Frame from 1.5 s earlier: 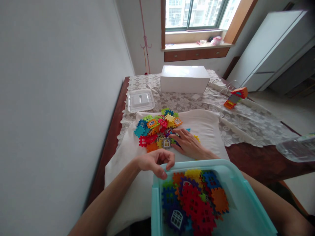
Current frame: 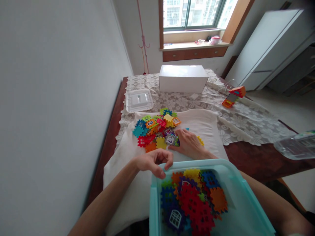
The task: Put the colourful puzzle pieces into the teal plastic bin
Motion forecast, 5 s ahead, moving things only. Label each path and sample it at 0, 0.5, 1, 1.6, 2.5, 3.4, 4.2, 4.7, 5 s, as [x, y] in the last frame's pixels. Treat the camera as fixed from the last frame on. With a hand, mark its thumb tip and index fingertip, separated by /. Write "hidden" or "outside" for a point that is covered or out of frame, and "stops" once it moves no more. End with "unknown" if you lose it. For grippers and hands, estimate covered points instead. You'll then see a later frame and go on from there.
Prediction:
purple window puzzle piece: [170, 139] [170, 140] [196, 129] [197, 135] [193, 133] [175, 148] [180, 144] [179, 142] [185, 134]
blue square puzzle piece: hidden hidden [186, 142] [186, 142] [188, 133] hidden hidden hidden hidden
right hand: [169, 147]/[176, 138] [170, 148]/[173, 137] [187, 133]/[187, 132] [193, 143]/[194, 137] [188, 138]/[185, 130] [171, 151]/[168, 145] [176, 145]/[169, 139] [175, 144]/[172, 138] [179, 137]/[177, 130]

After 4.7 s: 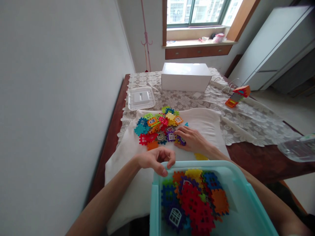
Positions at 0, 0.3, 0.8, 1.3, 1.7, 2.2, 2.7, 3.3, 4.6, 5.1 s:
teal plastic bin: [210, 201] [209, 201] [209, 200] [209, 199] [208, 195] [205, 195] [206, 198] [202, 200] [201, 199] [203, 202]
purple window puzzle piece: [181, 140] [187, 133] [173, 139] [171, 139] [221, 150] [191, 215] stops
yellow puzzle piece: [201, 157] [201, 157] [201, 157] [201, 157] [201, 157] [201, 157] [193, 153] hidden hidden hidden
left hand: [169, 179]/[166, 167] [169, 180]/[167, 167] [168, 181]/[167, 167] [169, 180]/[167, 167] [168, 177]/[166, 165] [166, 186]/[165, 170] [163, 197]/[167, 176] [159, 196]/[168, 176] [162, 194]/[169, 175] [163, 194]/[169, 175]
right hand: [176, 142]/[174, 137] [180, 136]/[179, 128] [167, 142]/[165, 133] [164, 143]/[161, 133] [248, 158]/[203, 140] [206, 153]/[193, 144] [192, 159]/[182, 152] [163, 162]/[156, 156] [161, 153]/[156, 151] [162, 151]/[158, 147]

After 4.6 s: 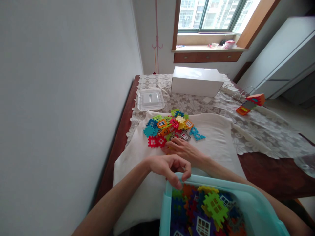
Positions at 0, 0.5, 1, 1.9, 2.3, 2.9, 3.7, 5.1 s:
green window puzzle piece: hidden hidden [172, 140] [172, 140] [172, 140] [172, 140] [173, 141] [203, 144]
left hand: [178, 199]/[182, 180] [179, 200]/[182, 180] [180, 199]/[182, 179] [180, 197]/[182, 179] [180, 197]/[182, 179] [180, 197]/[182, 178] [181, 197]/[182, 179] [184, 183]/[181, 169]
right hand: [169, 156]/[164, 154] [172, 154]/[168, 150] [171, 148]/[169, 139] [182, 141]/[179, 136] [178, 140]/[175, 135] [179, 143]/[177, 137] [172, 150]/[167, 140] [218, 162]/[198, 142]

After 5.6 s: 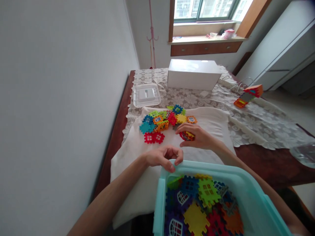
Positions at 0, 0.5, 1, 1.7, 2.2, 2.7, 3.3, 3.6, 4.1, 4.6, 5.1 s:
teal plastic bin: [214, 201] [206, 194] stops
orange window puzzle piece: hidden hidden [190, 134] [205, 135] [216, 173] stops
grey window puzzle piece: hidden [182, 139] [182, 139] [182, 139] [186, 139] [189, 123] [184, 168] [184, 168] [184, 168] [184, 168] hidden
purple window puzzle piece: hidden hidden hidden hidden hidden [203, 141] [200, 138] [200, 135] [197, 128] [189, 194] [189, 194]
yellow puzzle piece: hidden hidden hidden hidden hidden [203, 138] [202, 135] [201, 133] [198, 126] [169, 165] [169, 165]
left hand: [176, 177]/[175, 164] [169, 157]/[165, 149] stops
right hand: [180, 146]/[176, 135] [181, 145]/[178, 130] [186, 143]/[181, 133] [223, 143]/[196, 123] [185, 148]/[181, 141] [193, 130]/[191, 119] [201, 141]/[202, 133] [203, 141]/[203, 135] [200, 136]/[200, 131] [189, 131]/[184, 131] [178, 145]/[173, 142]

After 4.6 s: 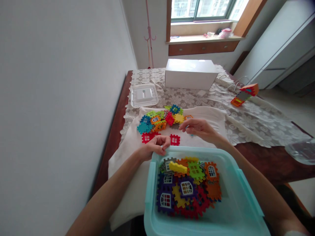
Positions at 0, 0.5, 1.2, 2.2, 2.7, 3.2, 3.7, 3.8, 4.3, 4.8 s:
red window puzzle piece: [175, 140] [178, 140] [193, 118] [202, 145] [189, 183] stops
orange window puzzle piece: [188, 118] [188, 118] [190, 119] [206, 143] [165, 198] stops
light blue triangle puzzle piece: [188, 126] [188, 126] [188, 126] [188, 126] [190, 126] [190, 126] [200, 186] stops
light blue triangle puzzle piece: [194, 132] [194, 132] [194, 132] [194, 132] [195, 128] [197, 132] [201, 217] stops
yellow puzzle piece: [179, 119] [179, 119] [179, 119] [179, 119] [179, 119] [179, 119] [179, 119] [179, 119] [179, 120] [188, 116]
right hand: [185, 131]/[181, 130] [175, 145]/[171, 141] [188, 122]/[188, 115] [213, 141]/[202, 129] [190, 132]/[185, 119] [192, 131]/[187, 128] [190, 127]/[185, 124] [186, 121]/[185, 116] [180, 124]/[180, 120] [194, 122]/[189, 118]

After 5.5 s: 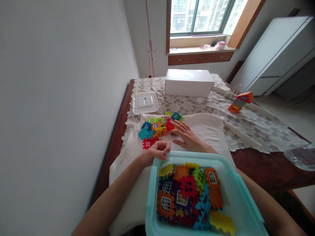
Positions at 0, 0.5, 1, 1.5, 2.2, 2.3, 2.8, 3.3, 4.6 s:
red window puzzle piece: [169, 125] [172, 122] [202, 215] [202, 215] [202, 215] hidden hidden hidden hidden
orange window puzzle piece: hidden [163, 131] [163, 131] [167, 130] [203, 208] stops
yellow puzzle piece: [176, 127] [176, 127] [176, 127] [176, 127] [176, 127] [176, 127] [174, 130] [180, 131] [182, 217]
right hand: [173, 141]/[168, 133] [176, 135]/[173, 125] [201, 138]/[194, 147] [169, 147]/[163, 138] [200, 135]/[187, 148] [190, 127]/[179, 133] [179, 136]/[177, 137] [180, 134]/[177, 134] [178, 138]/[177, 132]

